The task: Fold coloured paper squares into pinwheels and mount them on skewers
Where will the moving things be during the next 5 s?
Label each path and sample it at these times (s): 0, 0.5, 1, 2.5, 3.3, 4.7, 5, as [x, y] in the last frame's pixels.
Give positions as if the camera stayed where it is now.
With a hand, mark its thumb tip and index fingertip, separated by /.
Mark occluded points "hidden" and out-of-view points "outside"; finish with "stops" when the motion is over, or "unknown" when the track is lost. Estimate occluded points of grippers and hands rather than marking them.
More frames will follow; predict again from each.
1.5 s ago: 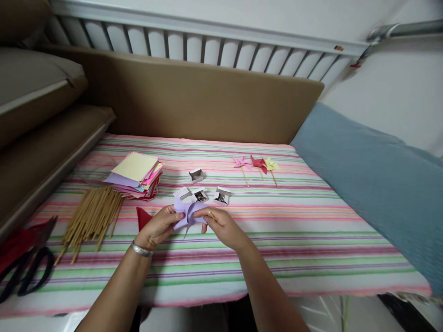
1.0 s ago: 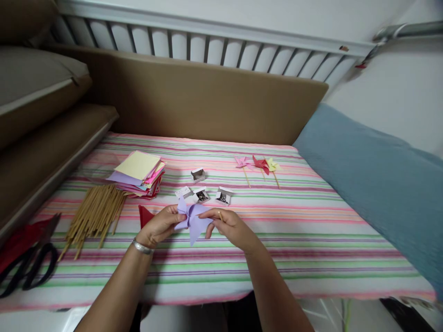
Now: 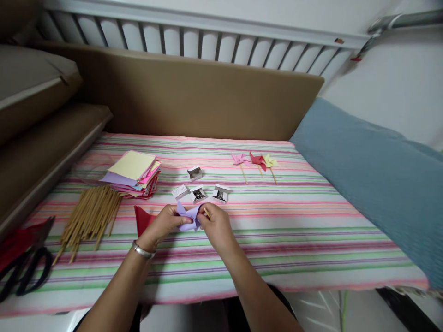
purple paper pinwheel: [190, 217] [189, 215] [189, 216] [185, 214] [183, 216] [184, 231] [190, 225]
wooden skewer: [207, 213] [205, 214] hidden [208, 210] [207, 211] [210, 223] [201, 215]
left hand: [193, 222]/[193, 217] [195, 219]/[194, 216] [195, 217]/[195, 213] [191, 215]/[187, 210] [190, 216]/[185, 211] [187, 231]/[187, 229] [195, 226]/[193, 224]
right hand: [200, 214]/[198, 217] [199, 213]/[196, 219] [197, 212]/[192, 215] [193, 211]/[194, 211] [192, 213]/[192, 212] [207, 197]/[193, 201] [196, 211]/[191, 202]

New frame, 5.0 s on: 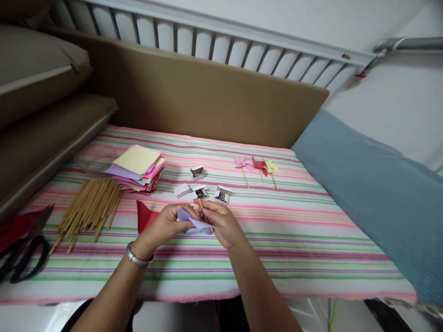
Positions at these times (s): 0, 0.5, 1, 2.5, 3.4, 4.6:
purple paper pinwheel: [194, 222] [205, 212] [204, 209] [202, 206] [205, 206] [177, 199]
wooden skewer: [205, 213] [204, 205] [203, 203] hidden hidden hidden
left hand: [199, 224]/[197, 222] [198, 214]/[200, 213] [196, 212]/[197, 211] [195, 211]/[193, 211] [195, 209]/[191, 210] [185, 200]/[182, 201]
right hand: [201, 209]/[196, 200] [200, 209]/[201, 208] [200, 214]/[199, 208] [203, 210]/[197, 208] stops

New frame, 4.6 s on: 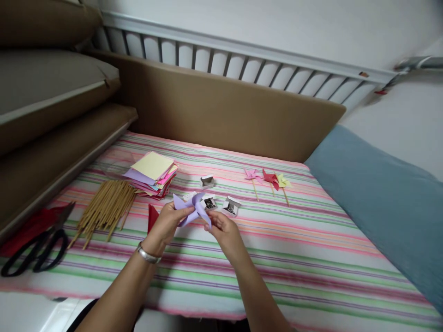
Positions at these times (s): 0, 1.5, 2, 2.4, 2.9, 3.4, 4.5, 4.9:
purple paper pinwheel: [193, 207] [232, 181] [249, 173] stops
wooden skewer: hidden [239, 201] [253, 185] [249, 183] [253, 186] [254, 191] stops
red paper square: [152, 217] [152, 217] [152, 217] [152, 217] [152, 217] [155, 226] [151, 218] [152, 221]
left hand: [196, 208]/[192, 209] [184, 196]/[182, 189] [178, 193]/[178, 188] [177, 193]/[176, 187] [118, 179]/[120, 176] [123, 201]/[123, 196] [151, 220]/[155, 216] [150, 220]/[154, 217]
right hand: [206, 225]/[204, 215] [244, 206]/[242, 207] [253, 185]/[256, 184] [248, 182]/[252, 180] [248, 192]/[247, 190] [167, 230]/[166, 219] [159, 222]/[156, 223] [153, 232]/[157, 224]

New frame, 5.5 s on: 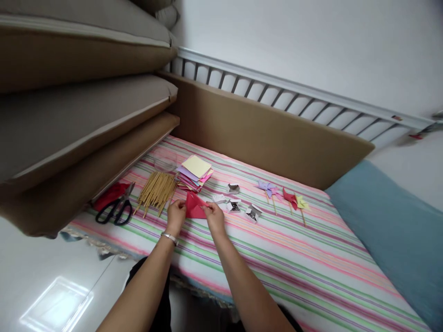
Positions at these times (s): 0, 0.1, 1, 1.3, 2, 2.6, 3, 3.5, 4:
red paper square: [195, 207] [197, 207] [224, 211] [221, 218] [214, 203] [220, 204] [216, 203] [217, 202] [221, 206]
left hand: [185, 207]/[188, 203] [186, 206]/[188, 203] [223, 197]/[225, 202] [234, 211]/[234, 210] [225, 197]/[220, 195] [230, 200]/[228, 200] [227, 197]/[223, 198] [230, 199]/[225, 204] [234, 205]/[233, 208]
right hand: [204, 206]/[204, 206] [209, 204]/[209, 205] [248, 209]/[247, 208] [246, 209]/[246, 209] [226, 216]/[220, 211] [233, 211]/[231, 212] [231, 214]/[227, 212] [228, 215]/[224, 210] [232, 211]/[232, 212]

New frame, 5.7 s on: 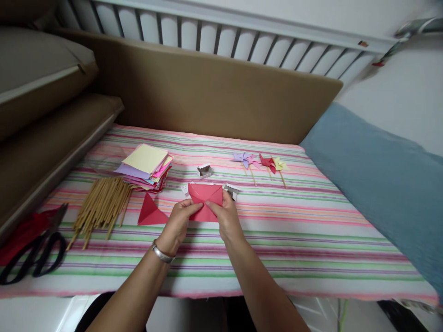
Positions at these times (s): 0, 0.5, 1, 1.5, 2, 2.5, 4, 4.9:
red paper square: [206, 202] [183, 194] [195, 198] [198, 203] [201, 205] [208, 212] [192, 201] [195, 206]
left hand: [205, 203]/[204, 203] [182, 193]/[181, 193] [194, 202]/[192, 202] [199, 208]/[196, 209] [199, 213]/[196, 214] [202, 215]/[200, 208] [194, 202]/[192, 200] [201, 207]/[200, 205]
right hand: [206, 200]/[211, 188] [202, 214]/[194, 202] [200, 209]/[196, 209] [201, 208]/[199, 210] [201, 210]/[203, 194] [206, 212]/[206, 187] [199, 208]/[196, 208] [203, 207]/[201, 209]

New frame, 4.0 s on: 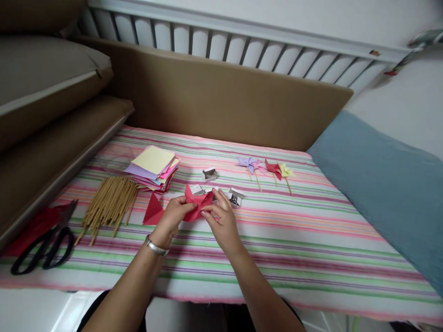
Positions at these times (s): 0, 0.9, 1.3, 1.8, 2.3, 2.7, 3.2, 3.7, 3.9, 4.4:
red paper square: [198, 203] [200, 209] [206, 216] [212, 213] [208, 210] [189, 202] stops
left hand: [200, 204]/[198, 202] [207, 210]/[205, 208] [205, 219]/[200, 221] [210, 213]/[207, 197] [211, 208]/[210, 206] [190, 198]/[187, 200] [191, 199]/[189, 202] stops
right hand: [205, 211]/[201, 211] [208, 210]/[206, 212] [211, 216]/[207, 195] [216, 211]/[219, 189] [211, 205]/[218, 188] [206, 221]/[198, 203] [203, 221]/[198, 211] [205, 216]/[199, 215] stops

